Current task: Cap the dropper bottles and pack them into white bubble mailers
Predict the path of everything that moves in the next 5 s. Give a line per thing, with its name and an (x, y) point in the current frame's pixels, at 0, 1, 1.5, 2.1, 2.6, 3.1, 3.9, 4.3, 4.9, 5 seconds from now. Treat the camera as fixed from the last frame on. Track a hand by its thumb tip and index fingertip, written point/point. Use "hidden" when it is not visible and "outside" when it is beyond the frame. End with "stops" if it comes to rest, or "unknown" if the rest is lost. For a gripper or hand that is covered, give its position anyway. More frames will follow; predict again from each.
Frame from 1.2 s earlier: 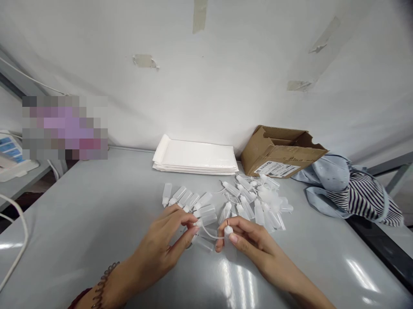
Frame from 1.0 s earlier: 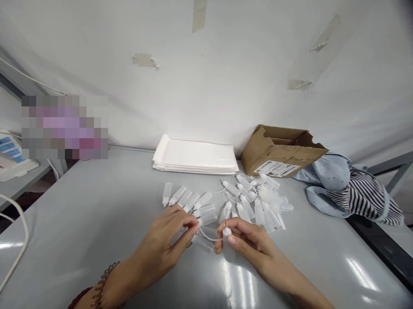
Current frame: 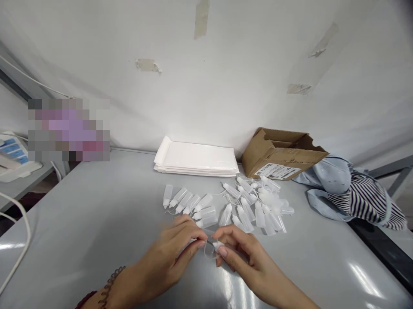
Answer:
translucent dropper bottle with tethered cap: (226, 251) (229, 256) (229, 256) (229, 255) (229, 258) (229, 259) (202, 208) stops
translucent dropper bottle with tethered cap: (226, 215) (226, 215) (226, 215) (226, 215) (226, 215) (226, 215) (226, 215) (227, 216) (236, 223) (233, 227)
translucent dropper bottle with tethered cap: (239, 223) (239, 223) (239, 223) (239, 223) (239, 223) (239, 223) hidden hidden (243, 239) (241, 240)
left hand: (199, 240)/(206, 247) (201, 245)/(208, 256) (202, 249)/(213, 255) (204, 251)/(211, 259) (205, 253)/(212, 263) (202, 253)/(213, 261) (185, 210)/(182, 219) (186, 210)/(183, 206) (190, 222)/(194, 218) (192, 225)/(197, 226)
right hand: (219, 247)/(211, 242) (218, 253)/(211, 237) (218, 254)/(211, 239) (217, 261)/(211, 240) (218, 263)/(211, 245) (216, 260)/(209, 244) (229, 216)/(224, 211) (221, 222)/(222, 217) (237, 215)/(242, 218) (239, 215)/(240, 215)

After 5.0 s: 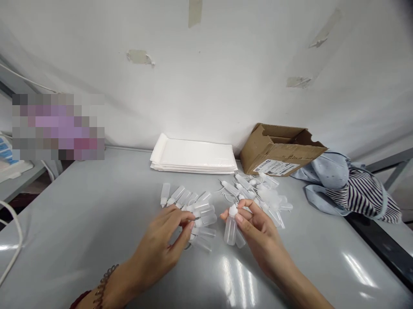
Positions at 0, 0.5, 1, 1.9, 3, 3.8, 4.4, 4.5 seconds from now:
translucent dropper bottle with tethered cap: (232, 226) (250, 228) (234, 244) (227, 230) (222, 245) (222, 248) (226, 264) (224, 265)
translucent dropper bottle with tethered cap: (240, 239) (232, 236) stops
left hand: (190, 224)/(195, 225) (204, 251)/(213, 252) (220, 274)/(221, 282) (191, 226)/(197, 230) (196, 232)/(204, 237) (197, 237)/(207, 242) (196, 248)/(208, 263) (194, 248)/(208, 264)
right hand: (237, 213)/(239, 212) (240, 218)/(232, 210) (227, 230)/(219, 228) (218, 231)/(210, 224) (215, 245)/(200, 239) (215, 248)/(202, 253) (215, 265)/(209, 255) (215, 265)/(209, 260)

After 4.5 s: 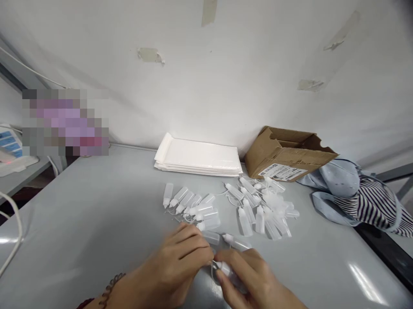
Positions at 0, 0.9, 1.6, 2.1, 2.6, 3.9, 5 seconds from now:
translucent dropper bottle with tethered cap: (230, 273) (229, 259) (225, 262) (218, 250) (189, 203) (185, 196) (185, 196)
translucent dropper bottle with tethered cap: (237, 243) (237, 243) (237, 243) (237, 243) (236, 243) (235, 249) (231, 282)
left hand: (197, 253)/(212, 271) (204, 243)/(211, 244) (203, 248)/(205, 262) (197, 238)/(192, 255) (176, 201)/(170, 211) (203, 248)/(212, 255) (204, 257)/(217, 267)
right hand: (219, 272)/(213, 266) (219, 261)/(218, 254) (217, 271)/(211, 257) (218, 259)/(213, 240) (242, 240)/(239, 234) (227, 246)/(238, 259) (225, 291)/(234, 289)

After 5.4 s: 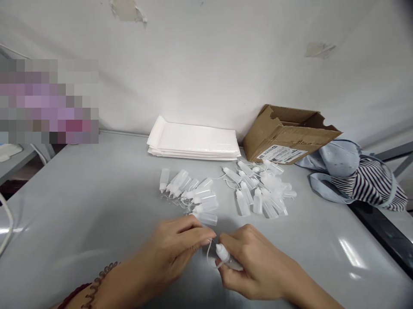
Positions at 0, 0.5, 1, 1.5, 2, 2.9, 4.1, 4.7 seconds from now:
translucent dropper bottle with tethered cap: (227, 257) (226, 264) (225, 260) (224, 255) (225, 258) (222, 245) (222, 236) (222, 239)
left hand: (201, 236)/(216, 246) (196, 244)/(210, 260) (201, 244)/(211, 256) (204, 242)/(205, 253) (205, 246)/(206, 259) (199, 226)/(199, 240) (194, 224)/(204, 222) (195, 228)/(210, 227)
right hand: (222, 266)/(232, 267) (225, 275)/(238, 270) (221, 266)/(230, 267) (222, 255)/(229, 260) (221, 256)/(228, 262) (217, 246)/(230, 257) (217, 238)/(229, 254) (217, 243)/(226, 255)

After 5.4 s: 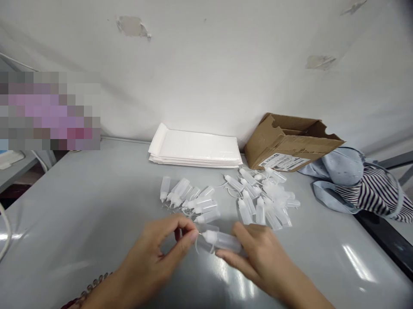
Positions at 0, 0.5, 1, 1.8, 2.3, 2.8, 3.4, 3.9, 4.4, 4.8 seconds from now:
translucent dropper bottle with tethered cap: (222, 240) (206, 209) stops
translucent dropper bottle with tethered cap: (245, 212) (243, 212) (248, 229) (238, 273) (235, 278) (236, 280) (237, 278) (237, 275) (228, 259) (226, 259)
left hand: (194, 229)/(194, 240) (188, 211)/(184, 223) (189, 219)/(189, 224) (200, 238)/(206, 245) (201, 244)/(203, 257) (201, 246)/(204, 257) (202, 247)/(205, 259) (200, 244)/(205, 257) (196, 245)/(206, 252) (197, 248)/(211, 255)
right hand: (221, 248)/(236, 249) (238, 212)/(250, 223) (244, 221)/(261, 246) (229, 259)/(242, 291) (228, 269)/(241, 297) (229, 271)/(242, 298) (231, 269)/(248, 298) (228, 264)/(246, 293) (224, 250)/(236, 280) (221, 251)/(233, 282)

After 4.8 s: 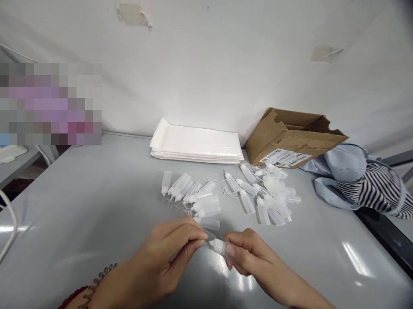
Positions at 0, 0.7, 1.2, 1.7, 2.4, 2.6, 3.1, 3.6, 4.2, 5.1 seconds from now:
translucent dropper bottle with tethered cap: (226, 251) (227, 250) (225, 252) (225, 256) (222, 248) (218, 222) (192, 184) stops
translucent dropper bottle with tethered cap: (247, 202) (247, 202) (247, 202) (247, 202) (247, 202) (247, 202) (247, 202) (241, 216) (236, 238) (229, 258)
left hand: (198, 240)/(211, 246) (198, 240)/(209, 240) (200, 244)/(212, 247) (202, 252)/(214, 257) (201, 241)/(211, 244) (192, 222)/(199, 223) (181, 201)/(179, 189) (187, 211)/(190, 203) (199, 227)/(202, 236) (202, 236)/(213, 242)
right hand: (221, 242)/(233, 273) (223, 241)/(235, 270) (222, 247)/(236, 272) (222, 253)/(233, 277) (218, 241)/(233, 265) (232, 217)/(235, 230) (245, 203)/(250, 203) (237, 218)/(247, 224) (230, 239)/(237, 241) (226, 261)/(231, 264)

